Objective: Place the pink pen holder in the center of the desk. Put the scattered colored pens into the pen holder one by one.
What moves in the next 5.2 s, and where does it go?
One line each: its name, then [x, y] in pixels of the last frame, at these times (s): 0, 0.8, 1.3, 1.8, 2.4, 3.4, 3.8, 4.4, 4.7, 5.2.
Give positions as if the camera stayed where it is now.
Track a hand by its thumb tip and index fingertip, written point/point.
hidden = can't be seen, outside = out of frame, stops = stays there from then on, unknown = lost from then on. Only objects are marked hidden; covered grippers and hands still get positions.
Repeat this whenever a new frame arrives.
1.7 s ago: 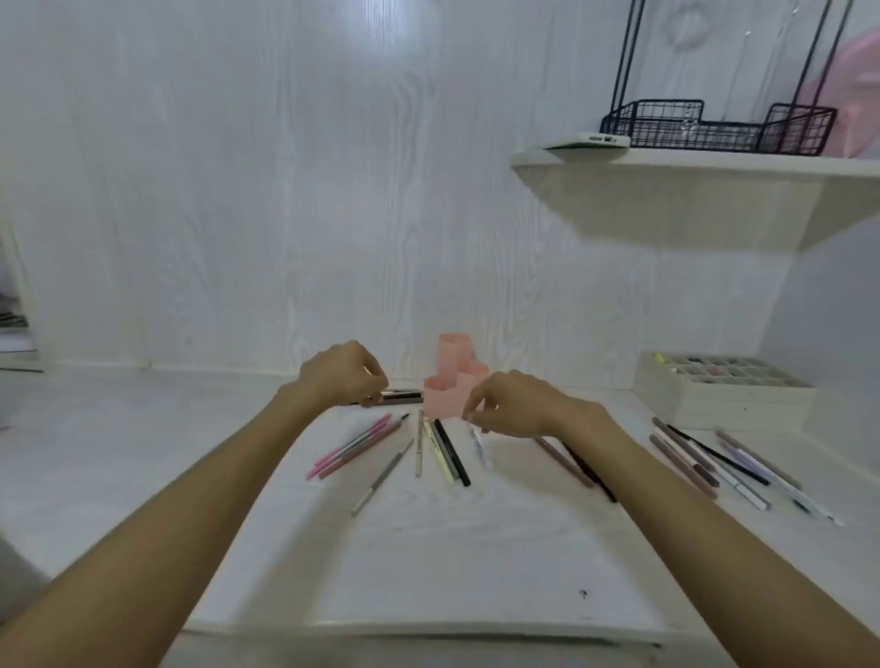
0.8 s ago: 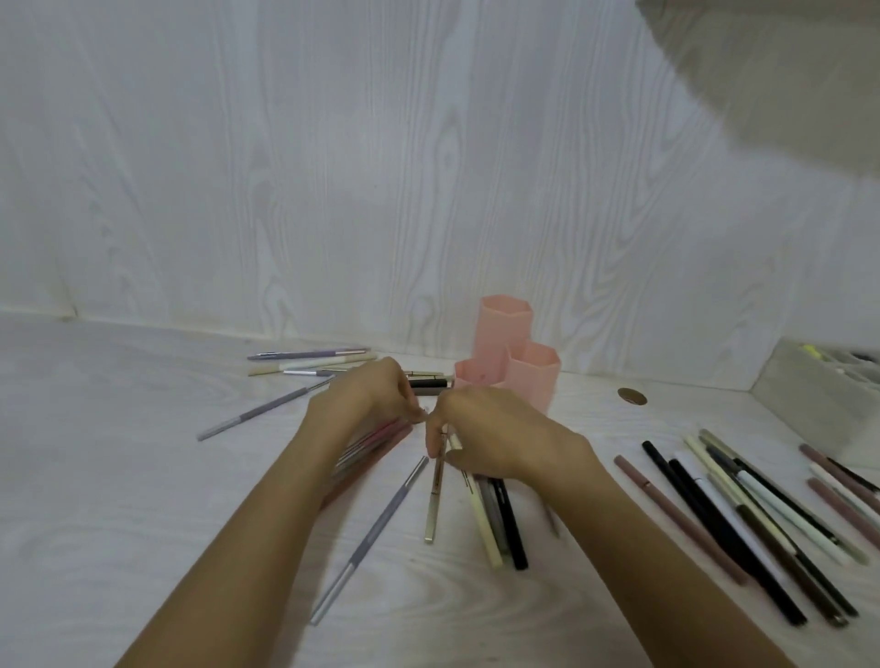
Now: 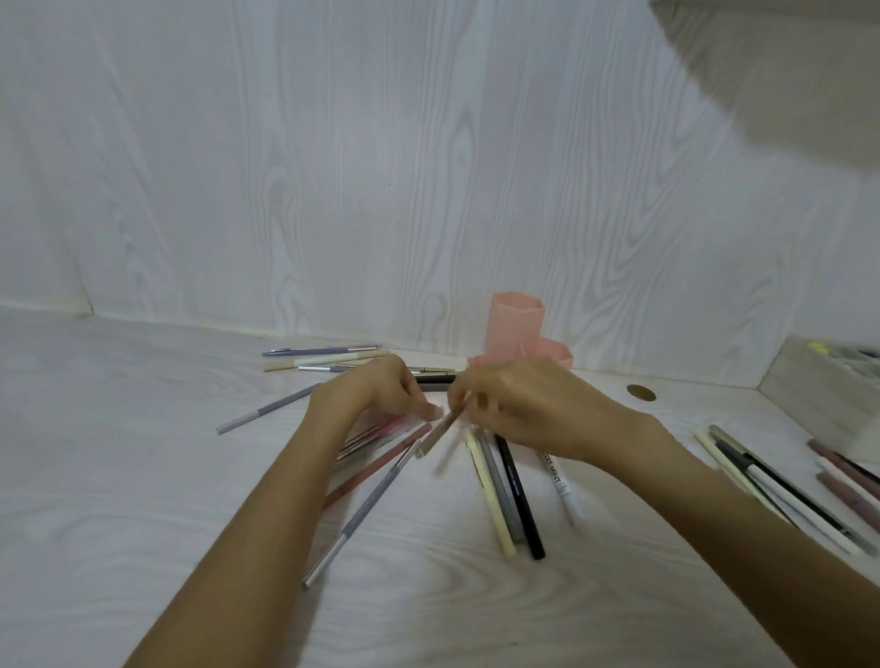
slim gold pen: [445, 424] [574, 255] [528, 300] [548, 295] stops
thin silver pen with black tip: [382, 441] [390, 439] [393, 437] [406, 392] [512, 267] [503, 286] stops
pink and silver pen: [347, 432] [347, 432] [347, 432] [347, 432] [347, 432] [347, 432] [336, 425] [341, 387] [322, 354] [340, 346]
pink and silver pen: [335, 449] [335, 449] [335, 449] [335, 449] [335, 449] [335, 449] [335, 449] [349, 440] [429, 362] [558, 286]
left hand: [441, 411]/[426, 417] [448, 414]/[435, 413] [453, 419]/[438, 415] [449, 348]/[451, 342] [503, 224]/[494, 213] [330, 397]/[335, 391] [342, 420]/[336, 422] [341, 391]/[340, 392] [327, 352]/[327, 340] [351, 347]/[341, 341]
right hand: [459, 414]/[449, 411] [551, 282]/[618, 197] [545, 279]/[535, 265] [568, 288]/[541, 271] [589, 290]/[555, 273] [436, 395]/[412, 392] [407, 423]/[393, 427] [405, 421]/[404, 422] [464, 313]/[446, 305] [592, 252]/[602, 244]

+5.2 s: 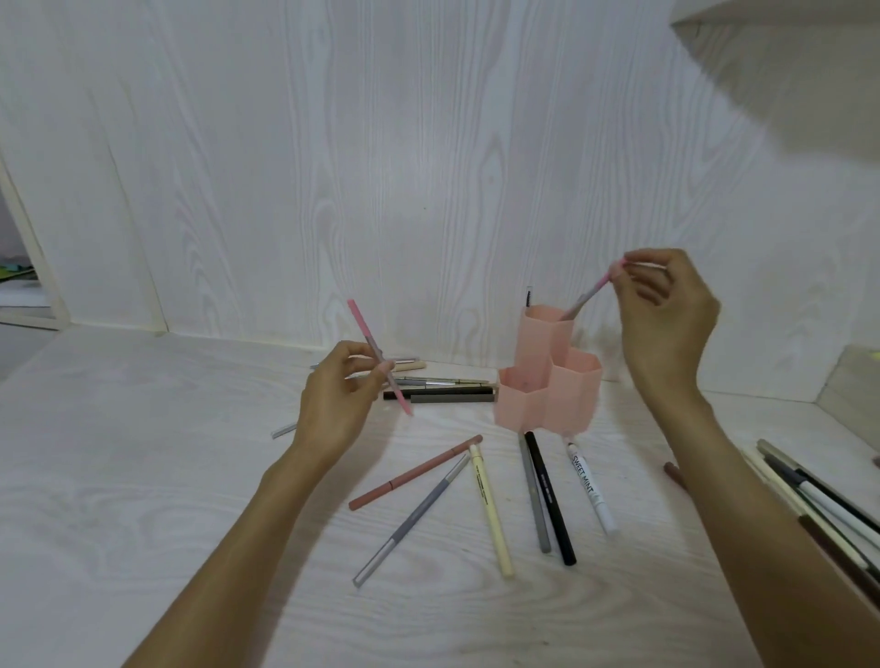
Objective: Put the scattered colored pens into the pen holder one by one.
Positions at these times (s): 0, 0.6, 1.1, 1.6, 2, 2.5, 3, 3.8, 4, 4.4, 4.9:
pink and silver pen: [380, 358] [515, 255] [549, 309] [529, 309] stops
pink and silver pen: [583, 299] [567, 314] stops
lavender and silver pen: [413, 519] [413, 519] [413, 519] [413, 519] [413, 519] [403, 495] [482, 525] [549, 333] [623, 246] [549, 311] [555, 314]
dusty rose pen: [415, 472] [415, 472] [415, 472] [415, 472] [415, 472] [413, 484] [446, 506] [409, 439] [406, 476] [411, 460] [416, 436]
left hand: [390, 360]/[381, 354] [523, 257]/[517, 254] [548, 310]/[540, 312] [519, 323]/[514, 310] [465, 454]/[450, 431] [439, 470]/[413, 456] [471, 480]/[450, 497] [422, 418]/[405, 425] [422, 428]/[410, 422] [422, 413]/[415, 404] [427, 392]/[424, 383]
right hand: [618, 265]/[628, 257] [572, 298]/[576, 301] [593, 298]/[574, 295] [595, 313]/[577, 311] [481, 437]/[466, 426] [479, 467]/[463, 450] [472, 456]/[477, 434] [587, 277]/[577, 261] [670, 213]/[684, 185] [561, 301]/[549, 289] [594, 432]/[597, 433]

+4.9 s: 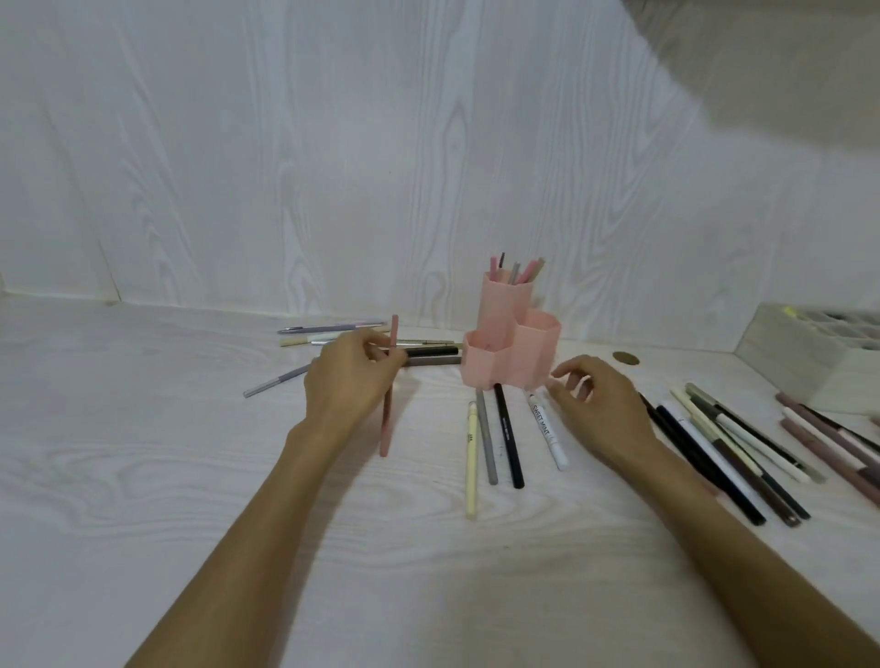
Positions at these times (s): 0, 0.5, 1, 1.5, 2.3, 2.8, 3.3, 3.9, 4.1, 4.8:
dusty rose pen: [389, 386] [479, 195] [524, 250] [521, 272] stops
pale yellow pen: [472, 460] [472, 460] [472, 460] [472, 460] [441, 435] [448, 423] [475, 420] [482, 318] [477, 314] [475, 314]
white marker with black lettering: [547, 430] [547, 430] [547, 430] [547, 430] [555, 432] [559, 433] [549, 409] [560, 414] [557, 414] [565, 387]
gray pen: [487, 437] [487, 437] [487, 437] [487, 437] [487, 437] [470, 435] [541, 430] [541, 430] [541, 430] [441, 454]
left hand: [397, 347]/[394, 340] [463, 179]/[423, 110] [526, 236]/[524, 208] [514, 263]/[501, 245] [454, 401]/[428, 386] [449, 382]/[444, 375] [476, 374]/[473, 360] [481, 295]/[463, 282] [477, 286]/[459, 275] [439, 398]/[411, 389]
right hand: [549, 379]/[552, 380] [546, 392]/[548, 407] [547, 389]/[549, 404] [547, 387]/[547, 403] [488, 401]/[477, 389] [542, 401]/[533, 383] [544, 406]/[537, 369] [570, 382]/[571, 362] [567, 382]/[570, 362] [583, 361]/[603, 340]

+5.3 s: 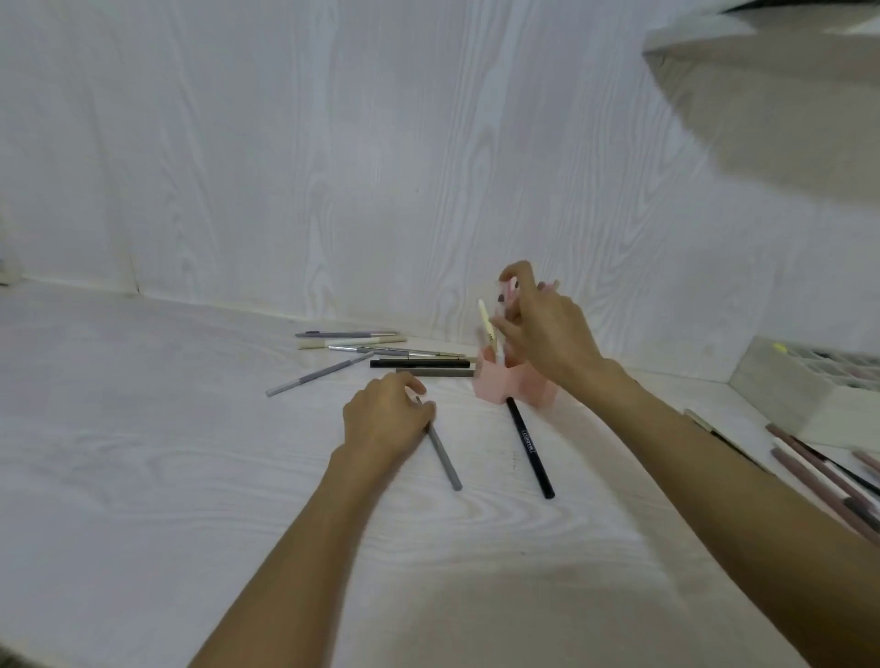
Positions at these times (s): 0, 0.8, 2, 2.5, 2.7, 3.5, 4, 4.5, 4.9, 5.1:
white marker with black lettering: [500, 331] [483, 344] stops
gray pen: [439, 445] [423, 444] [554, 290] [561, 328] [568, 327] [545, 324] stops
black pen: [529, 448] [529, 448] [567, 437] [560, 440] [558, 442] [635, 350] [559, 319] stops
lavender and silver pen: [320, 373] [320, 373] [320, 373] [320, 373] [320, 373] [284, 389] [356, 371] [364, 373] [364, 371] [362, 394]
mauve pen: [662, 471] [662, 471] [662, 471] [662, 471] [662, 471] [662, 471] [662, 471] [662, 471] [670, 478] [623, 481]
left hand: [430, 398]/[423, 387] [397, 380]/[406, 379] [553, 254]/[537, 243] [577, 308]/[571, 304] [562, 315]/[564, 324] [362, 378]/[354, 361] [345, 377]/[346, 370] [357, 374]/[353, 388] [352, 377]/[353, 381] [365, 380]/[351, 381]
right hand: [494, 310]/[504, 279] [499, 307]/[483, 286] [575, 402]/[577, 377] [568, 403]/[571, 380] [567, 405]/[569, 381] [664, 329]/[699, 313] [551, 306]/[563, 276] [581, 308]/[587, 285] [607, 428]/[607, 418] [590, 420]/[582, 406]

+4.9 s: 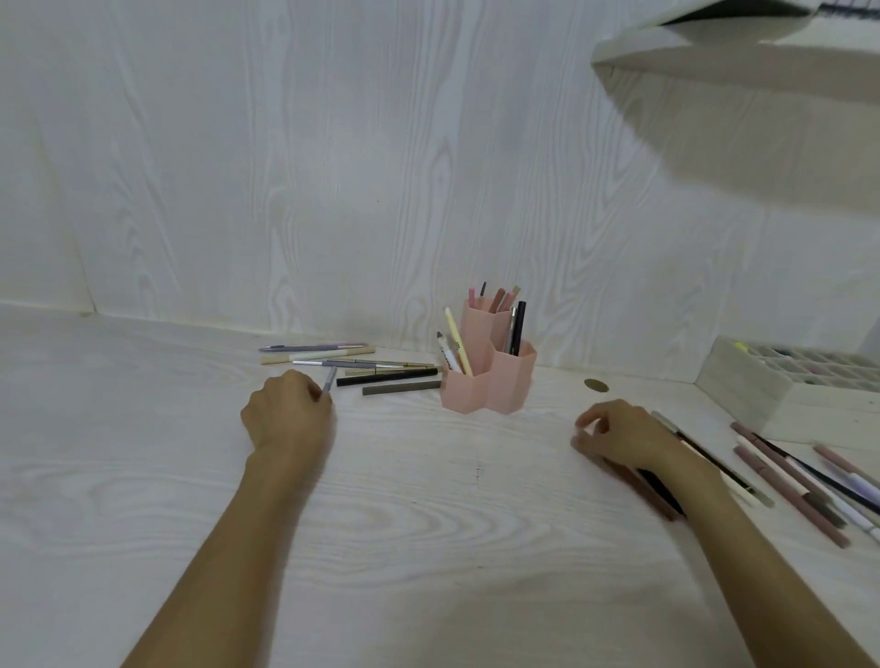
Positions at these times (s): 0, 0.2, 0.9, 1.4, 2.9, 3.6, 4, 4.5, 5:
lavender and silver pen: [329, 384] [329, 408] [340, 417] [455, 302] hidden hidden hidden hidden hidden
mauve pen: [635, 482] [592, 487] [536, 442] [536, 438] [534, 438] [539, 296] [518, 328] [510, 332] [510, 332]
black pen: [388, 376] [388, 376] [388, 376] [388, 376] [403, 386] [402, 387] [402, 386] [402, 386] [408, 391]
black pen: [660, 489] [660, 489] [660, 489] [660, 489] [660, 489] [660, 489] [660, 489] [660, 489] [638, 466]
left hand: [314, 391]/[316, 396] [327, 394]/[314, 395] [339, 396]/[335, 415] [444, 301]/[438, 296] [370, 390]/[374, 373] [374, 392]/[379, 377] [374, 390]/[378, 375] [371, 389]/[377, 376] [387, 386]/[387, 383]
right hand: [573, 434]/[574, 424] [557, 427]/[550, 413] [556, 402]/[541, 389] [561, 396]/[552, 382] [560, 398]/[549, 383] [575, 258]/[571, 244] [523, 314]/[523, 312] [550, 323]/[527, 291] [606, 433]/[626, 440]

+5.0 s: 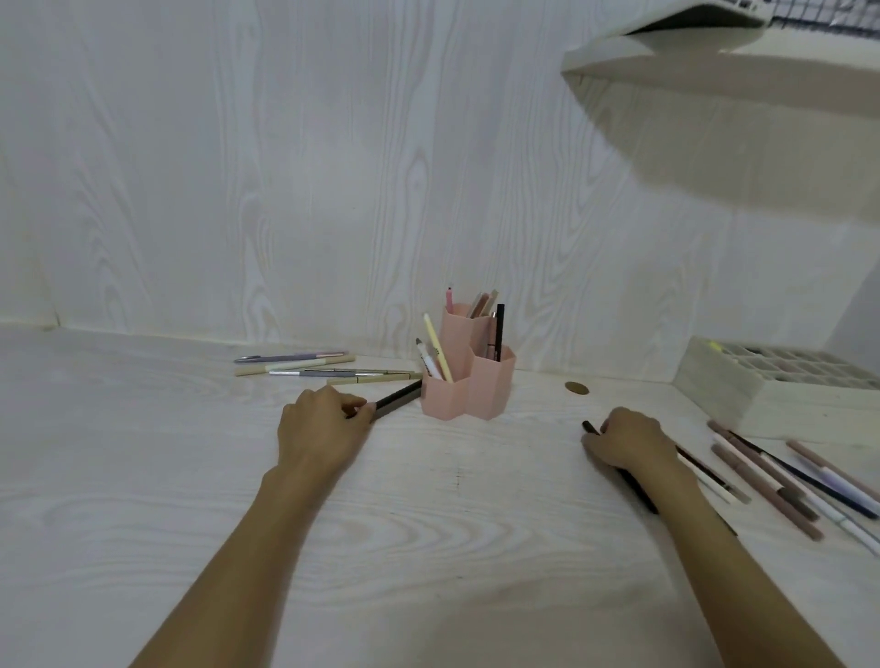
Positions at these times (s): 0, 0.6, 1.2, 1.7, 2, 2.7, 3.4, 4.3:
black pen: [388, 399] [394, 398] [387, 316] [491, 300] [504, 319] [495, 333] stops
black pen: [619, 467] [568, 438] [555, 442] [556, 445] [556, 443] [547, 414] [570, 314] [515, 333]
gray-brown pen: [397, 404] [397, 404] [397, 404] [397, 404] [397, 404] [411, 392] [392, 399] [389, 399]
black pen: [641, 487] [634, 486] [606, 482] stops
left hand: [366, 395]/[366, 392] [390, 405]/[372, 426] [394, 327]/[400, 312] [511, 314]/[494, 311] [518, 338]/[494, 371] [402, 391]/[381, 387] [372, 405]/[374, 398] [371, 402]/[373, 397]
right hand: [587, 435]/[607, 442] [543, 411]/[543, 406] [524, 418]/[519, 416] [527, 419]/[520, 416] [528, 418]/[521, 414] [536, 403]/[529, 376] [604, 300]/[626, 293] [528, 351]/[546, 351]

